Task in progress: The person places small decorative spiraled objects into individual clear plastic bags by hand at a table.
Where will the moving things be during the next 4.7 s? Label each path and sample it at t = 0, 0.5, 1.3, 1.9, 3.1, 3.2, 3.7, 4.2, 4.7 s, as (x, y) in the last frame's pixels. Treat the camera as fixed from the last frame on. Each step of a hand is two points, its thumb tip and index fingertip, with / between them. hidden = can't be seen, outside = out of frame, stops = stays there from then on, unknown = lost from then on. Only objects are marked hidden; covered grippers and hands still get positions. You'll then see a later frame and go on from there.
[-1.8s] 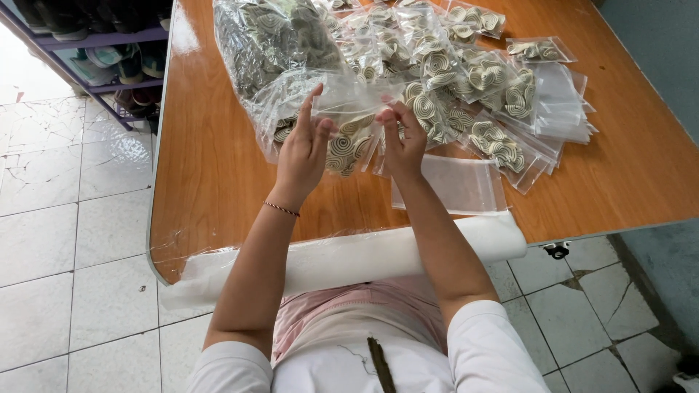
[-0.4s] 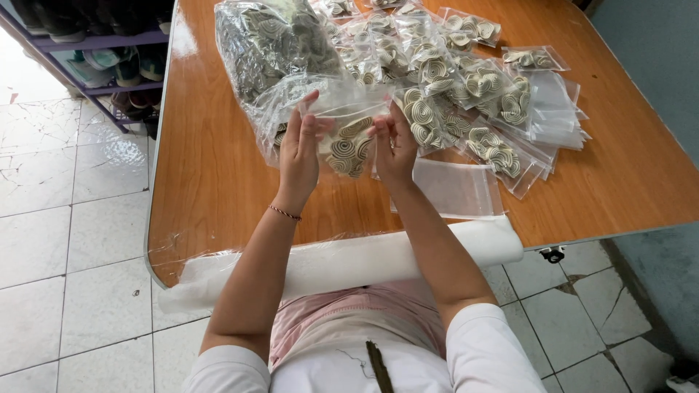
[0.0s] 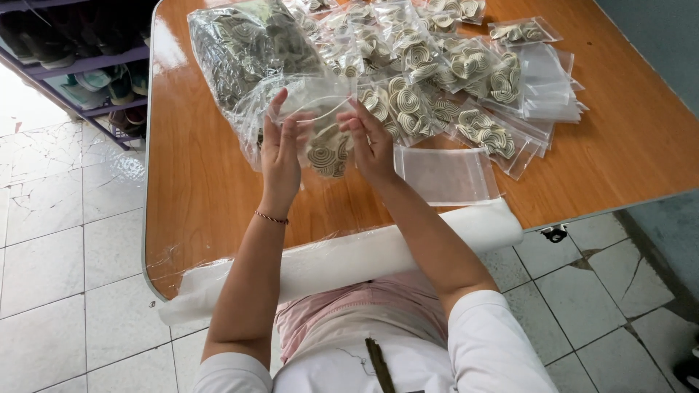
clear zip bag with spiral pieces: (324, 133) (272, 132) (276, 134) (300, 138) (309, 143) (309, 142) (306, 145) (293, 135) (318, 121)
cream spiral disc: hidden (339, 137) (338, 134) (373, 111) (339, 125) (337, 127) (314, 138) hidden hidden
left hand: (290, 117)/(285, 89) (215, 111)/(234, 107) (233, 111)/(249, 107) (268, 120)/(276, 106) (288, 142)/(304, 119) (289, 143)/(303, 119) (295, 149)/(306, 122) (252, 121)/(264, 106) (317, 152)/(293, 106)
right hand: (355, 123)/(352, 98) (355, 118)/(348, 119) (339, 132)/(338, 123) (381, 112)/(392, 105) (352, 127)/(357, 114) (349, 128)/(352, 117) (333, 131)/(332, 125) (336, 126)/(346, 90) (351, 117)/(340, 115)

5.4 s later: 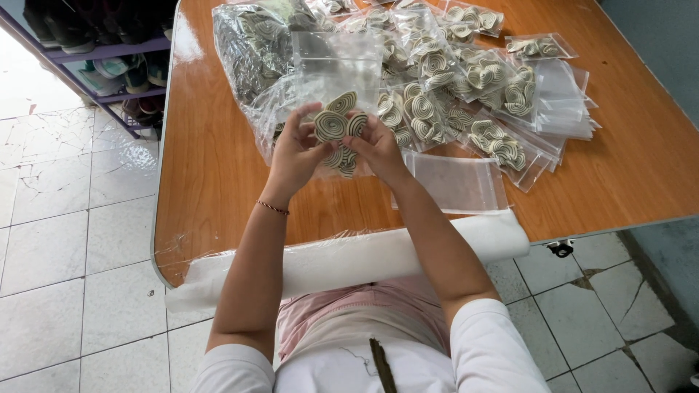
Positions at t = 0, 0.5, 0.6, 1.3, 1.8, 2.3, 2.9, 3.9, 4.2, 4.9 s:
clear zip bag with spiral pieces: (339, 109) (344, 112) (342, 112) (328, 110) (343, 107) (349, 114) (351, 120) (346, 125) (291, 99) (291, 101)
left hand: (340, 146)/(321, 107) (336, 144)/(336, 121) (338, 143)/(336, 117) (312, 117)/(303, 116) (333, 139)/(328, 131) (330, 135)/(328, 127) (322, 130)/(331, 127) (343, 144)/(335, 132) (304, 116)/(293, 113) (292, 116)/(279, 114)
right hand: (344, 139)/(346, 113) (367, 117)/(356, 108) (363, 116)/(356, 105) (345, 136)/(342, 118) (363, 122)/(358, 110) (356, 129)/(354, 119) (354, 127)/(348, 123) (352, 132)/(347, 127) (362, 121)/(352, 127) (324, 167)/(320, 154)

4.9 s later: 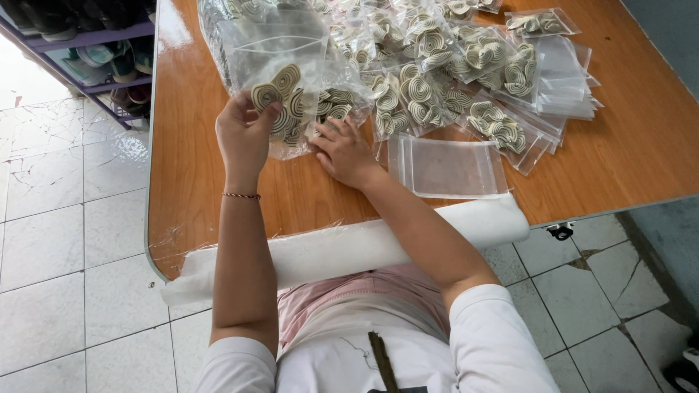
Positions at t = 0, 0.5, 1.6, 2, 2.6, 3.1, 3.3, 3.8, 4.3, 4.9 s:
clear zip bag with spiral pieces: (280, 87) (286, 89) (331, 111) (331, 113) (329, 113) (325, 100) (306, 96) (305, 97) (311, 104) (331, 117)
cream spiral disc: (340, 111) (336, 113) (390, 90) (378, 97) hidden hidden hidden hidden hidden hidden
cream spiral disc: hidden (329, 132) (329, 132) (329, 132) (329, 132) (329, 132) (329, 132) (327, 135) (384, 108) (369, 105)
left hand: (282, 103)/(268, 101) (284, 110)/(273, 101) (316, 133)/(311, 125) (316, 131)/(310, 119) (312, 131)/(308, 121) (307, 125)/(300, 115) (295, 117)/(285, 107) (298, 118)/(288, 107) (300, 121)/(290, 115) (318, 136)/(312, 126)
right hand: (318, 156)/(314, 143) (342, 119)/(337, 108) (393, 93)/(405, 88) (388, 95)/(386, 90) (377, 113)/(363, 105) (407, 100)/(386, 77) (387, 94)/(376, 96) (337, 148)/(327, 131) (380, 103)/(377, 99) (383, 104)/(381, 97)

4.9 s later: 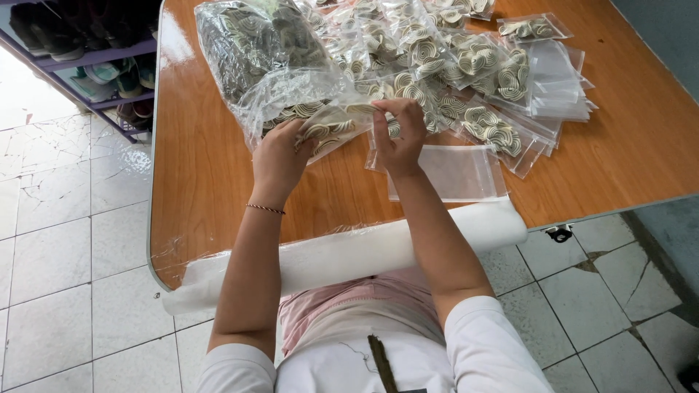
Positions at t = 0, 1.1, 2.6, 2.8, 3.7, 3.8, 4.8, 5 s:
clear zip bag with spiral pieces: (325, 124) (327, 127) (323, 108) (325, 112) (329, 125) (332, 127) (293, 100) (298, 93)
cream spiral disc: (360, 111) (340, 122) hidden hidden hidden hidden hidden hidden
left hand: (314, 143)/(308, 134) (316, 143)/(309, 134) (336, 130)/(328, 114) (339, 141)/(336, 122) (339, 149)/(334, 134) (343, 149)/(335, 132) (308, 117)/(298, 115) (323, 123)/(304, 102)
right hand: (375, 110)/(372, 104) (372, 115)/(353, 109) (342, 125)/(344, 118) (345, 128)/(343, 120) (339, 135)/(340, 121) (340, 135)/(340, 122) (327, 152)/(321, 132) (330, 142)/(324, 128)

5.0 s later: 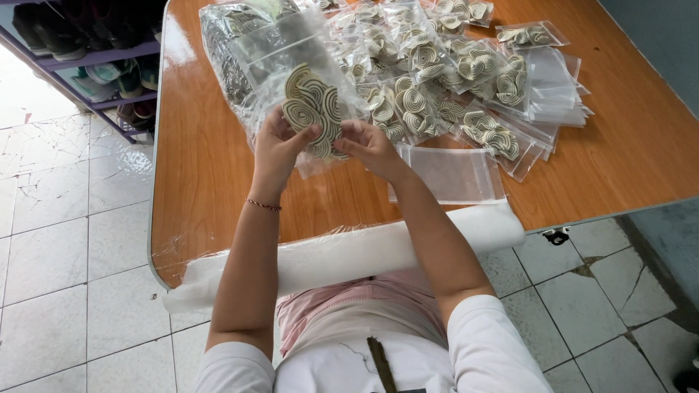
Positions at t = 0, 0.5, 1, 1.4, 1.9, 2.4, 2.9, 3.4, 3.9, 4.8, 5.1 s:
clear zip bag with spiral pieces: (303, 96) (328, 88) (331, 90) (308, 100) (295, 96) (308, 105) (318, 115) (322, 124) (323, 124) (328, 132) (329, 134)
cream spiral disc: hidden hidden hidden hidden (343, 126) (339, 136) (353, 134) (390, 96) (405, 90) (395, 103) (390, 106)
left hand: (327, 126)/(309, 105) (338, 146)/(316, 109) (333, 131)/(305, 97) (282, 113)/(286, 102) (265, 107)/(270, 96) (278, 113)/(285, 98) (284, 117)/(295, 104) (288, 126)/(300, 119) (292, 125)/(303, 116) (299, 127)/(315, 117) (304, 128)/(318, 117)
right hand: (334, 144)/(327, 130) (335, 150)/(334, 130) (334, 145)/(334, 129) (366, 112)/(355, 101) (353, 133)/(350, 108) (337, 147)/(339, 144) (346, 142)/(353, 135) (389, 107)/(389, 95) (409, 98)/(417, 87) (410, 110)/(414, 94) (406, 106)/(410, 86)

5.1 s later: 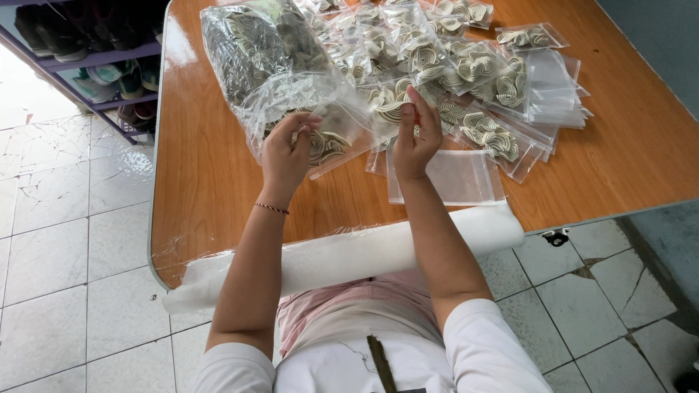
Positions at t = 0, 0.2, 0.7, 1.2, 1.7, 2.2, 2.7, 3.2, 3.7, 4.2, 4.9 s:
clear zip bag with spiral pieces: (330, 135) (330, 136) (329, 139) (328, 139) (327, 139) (327, 142) (327, 142) (323, 149) (313, 121) (323, 111) (410, 74)
cream spiral disc: (391, 108) (390, 108) (373, 121) (367, 123) (358, 122) (336, 135) (331, 138) (325, 146) hidden hidden hidden
left hand: (305, 129)/(319, 119) (305, 131)/(320, 120) (318, 132)/(319, 118) (314, 131)/(314, 123) (313, 131)/(310, 122) (309, 133)/(309, 125) (314, 134)/(310, 125) (321, 153)/(306, 140) (290, 116)/(288, 117) (336, 140)/(325, 120) (265, 105)/(272, 74)
right hand: (406, 108)/(410, 88) (404, 107)/(406, 92) (376, 110)/(388, 106) (373, 111)/(373, 105) (367, 114)/(373, 111) (368, 119)/(351, 130) (353, 137)/(344, 124) (347, 141)/(343, 124) (327, 163)/(319, 145) (335, 142)/(334, 137) (407, 97)/(404, 102)

